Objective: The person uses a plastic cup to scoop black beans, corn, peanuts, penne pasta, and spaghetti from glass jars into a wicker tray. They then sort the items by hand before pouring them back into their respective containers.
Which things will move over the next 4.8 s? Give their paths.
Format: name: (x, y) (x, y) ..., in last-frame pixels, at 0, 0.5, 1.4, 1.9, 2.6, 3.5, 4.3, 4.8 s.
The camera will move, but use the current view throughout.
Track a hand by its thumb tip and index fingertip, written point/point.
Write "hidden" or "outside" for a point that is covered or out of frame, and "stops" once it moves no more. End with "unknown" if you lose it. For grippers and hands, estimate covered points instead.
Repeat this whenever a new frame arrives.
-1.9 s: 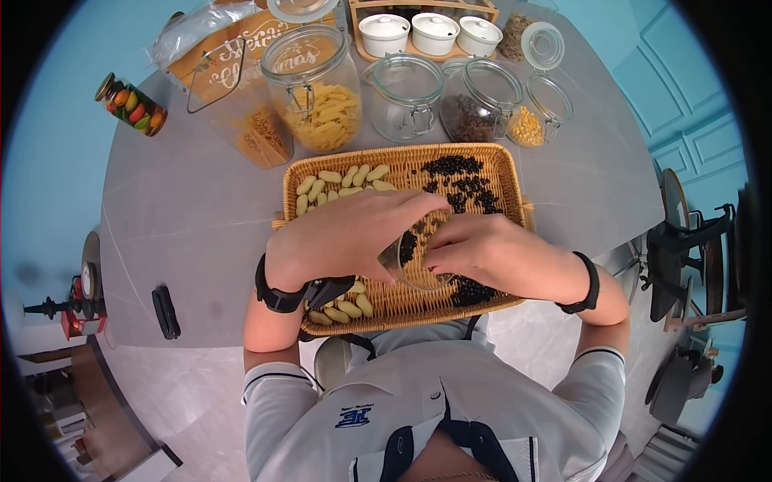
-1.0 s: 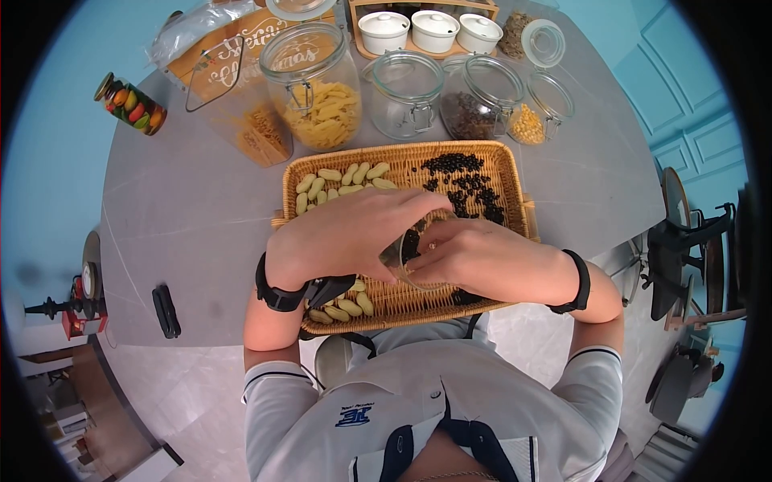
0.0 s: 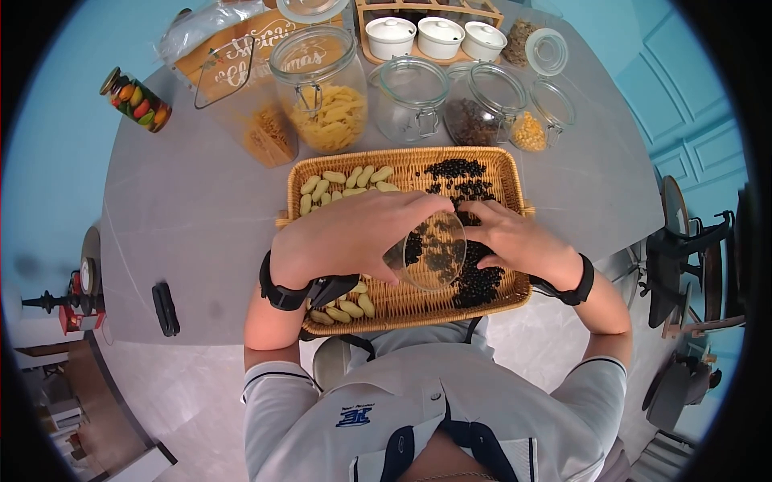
right hand: (482, 266)/(459, 235) (479, 239)/(475, 231) (451, 273)/(434, 267) (460, 278)/(443, 275) (472, 272)/(451, 271) (481, 253)/(475, 239) (462, 283)/(437, 272) (463, 282)/(431, 274)

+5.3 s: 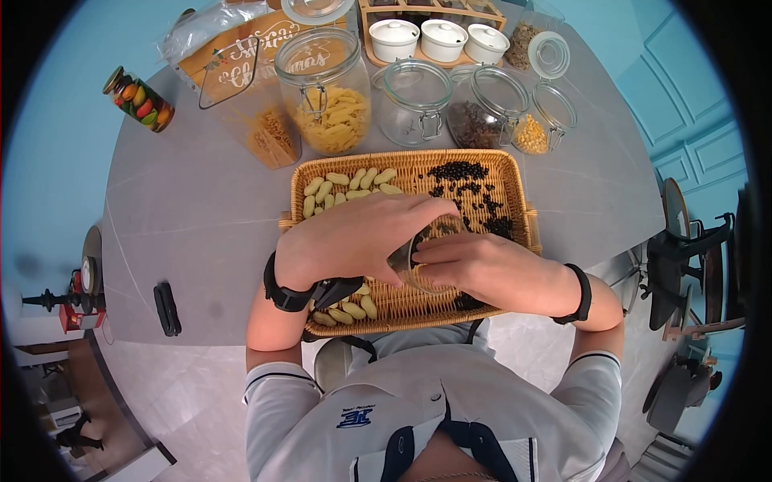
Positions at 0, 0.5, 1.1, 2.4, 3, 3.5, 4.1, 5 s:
right hand: (456, 285)/(434, 275) (453, 281)/(437, 274) (485, 288)/(462, 262) (459, 264)/(447, 255) (451, 277)/(428, 269) (450, 288)/(428, 279) (480, 192)/(469, 175) (474, 194)/(465, 184)

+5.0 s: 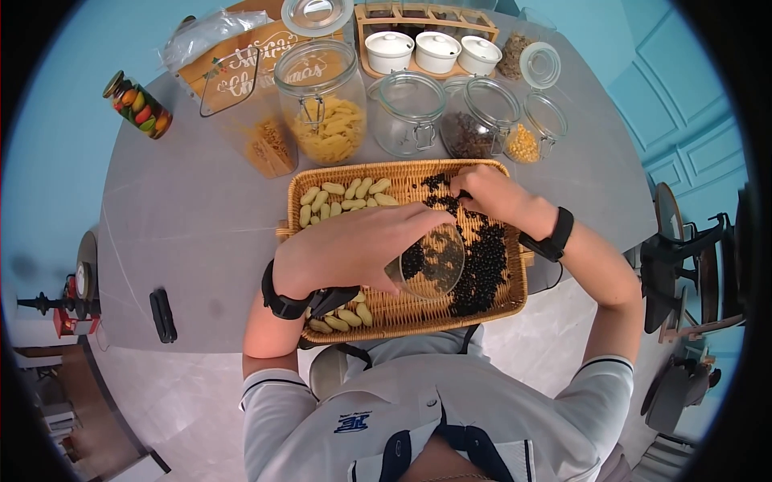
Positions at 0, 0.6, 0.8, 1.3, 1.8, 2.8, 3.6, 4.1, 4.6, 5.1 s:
right hand: (466, 203)/(457, 193) (462, 267)/(452, 259) (446, 285)/(436, 278) (446, 288)/(429, 283) (452, 285)/(435, 278) (477, 271)/(464, 261) (481, 238)/(471, 229) (449, 274)/(422, 266) (446, 283)/(427, 277) (443, 284)/(435, 279)

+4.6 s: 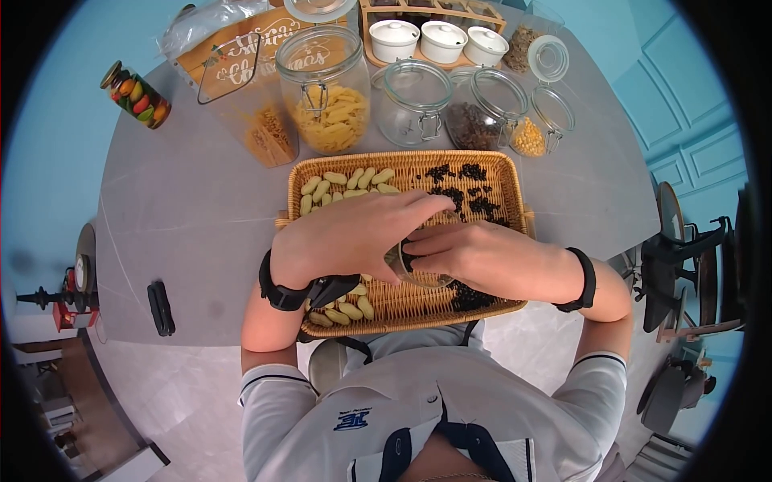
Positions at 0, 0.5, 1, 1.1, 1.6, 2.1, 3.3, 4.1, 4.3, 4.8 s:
clear plastic cup: (425, 249) (423, 248) (425, 249) (425, 249) (430, 249) (436, 243) (430, 241) (437, 240) stops
left hand: (393, 281)/(448, 206) (395, 280)/(447, 206) (394, 281)/(447, 206) (394, 281)/(447, 206) (399, 280)/(451, 204) (407, 279)/(454, 198) (406, 283)/(450, 198) (408, 280)/(452, 193) (411, 279)/(454, 194) (414, 283)/(455, 192)
right hand: (450, 277)/(430, 270) (448, 278)/(439, 273) (467, 289)/(437, 256) (465, 289)/(436, 261) (464, 273)/(457, 261) (490, 208)/(480, 200) (437, 257)/(421, 258) (485, 278)/(472, 253) (481, 273)/(475, 256) (494, 225)/(488, 217)

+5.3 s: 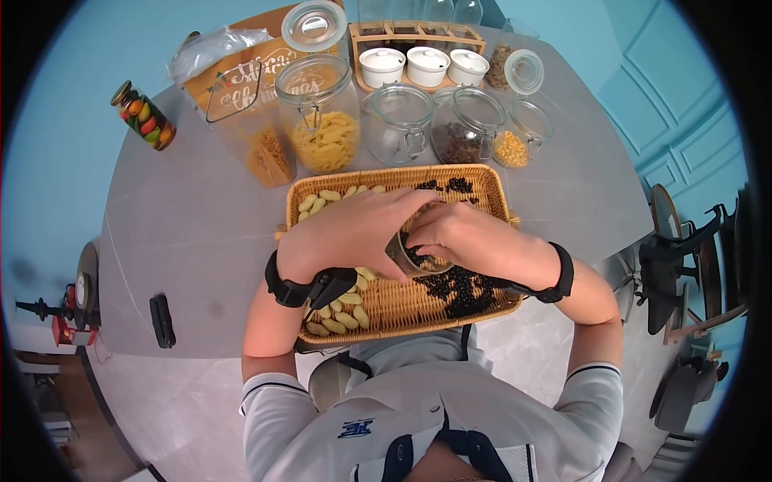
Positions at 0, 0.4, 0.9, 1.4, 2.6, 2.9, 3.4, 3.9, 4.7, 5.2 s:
right hand: (425, 256)/(412, 249) (426, 270)/(410, 263) (458, 229)/(451, 221) (460, 243)/(452, 231) (472, 241)/(467, 235) (441, 232)/(432, 221) (416, 275)/(405, 262) (417, 272)/(406, 266) (465, 301)/(439, 275) (466, 277)/(460, 269)

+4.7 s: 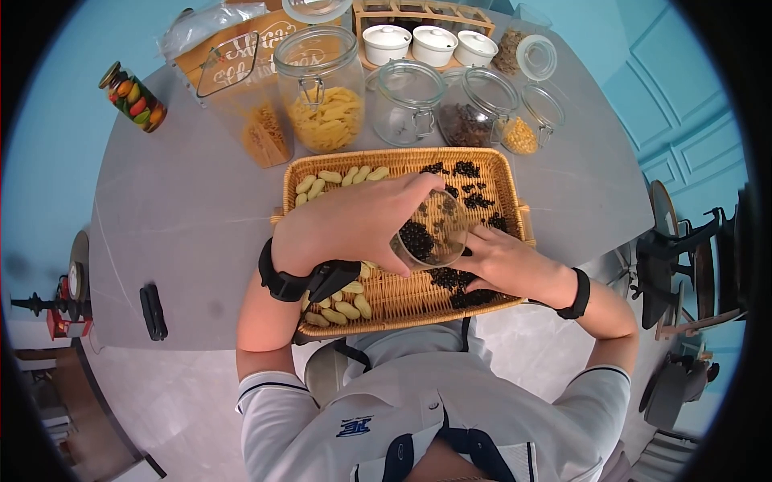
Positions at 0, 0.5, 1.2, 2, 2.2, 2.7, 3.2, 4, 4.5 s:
right hand: (472, 291)/(446, 263) (474, 265)/(468, 256) (482, 200)/(469, 192) (432, 267)/(413, 253) (430, 263)/(424, 252) (469, 213)/(468, 200) (468, 288)/(478, 252) (464, 263)/(476, 255) (472, 188)/(475, 201)

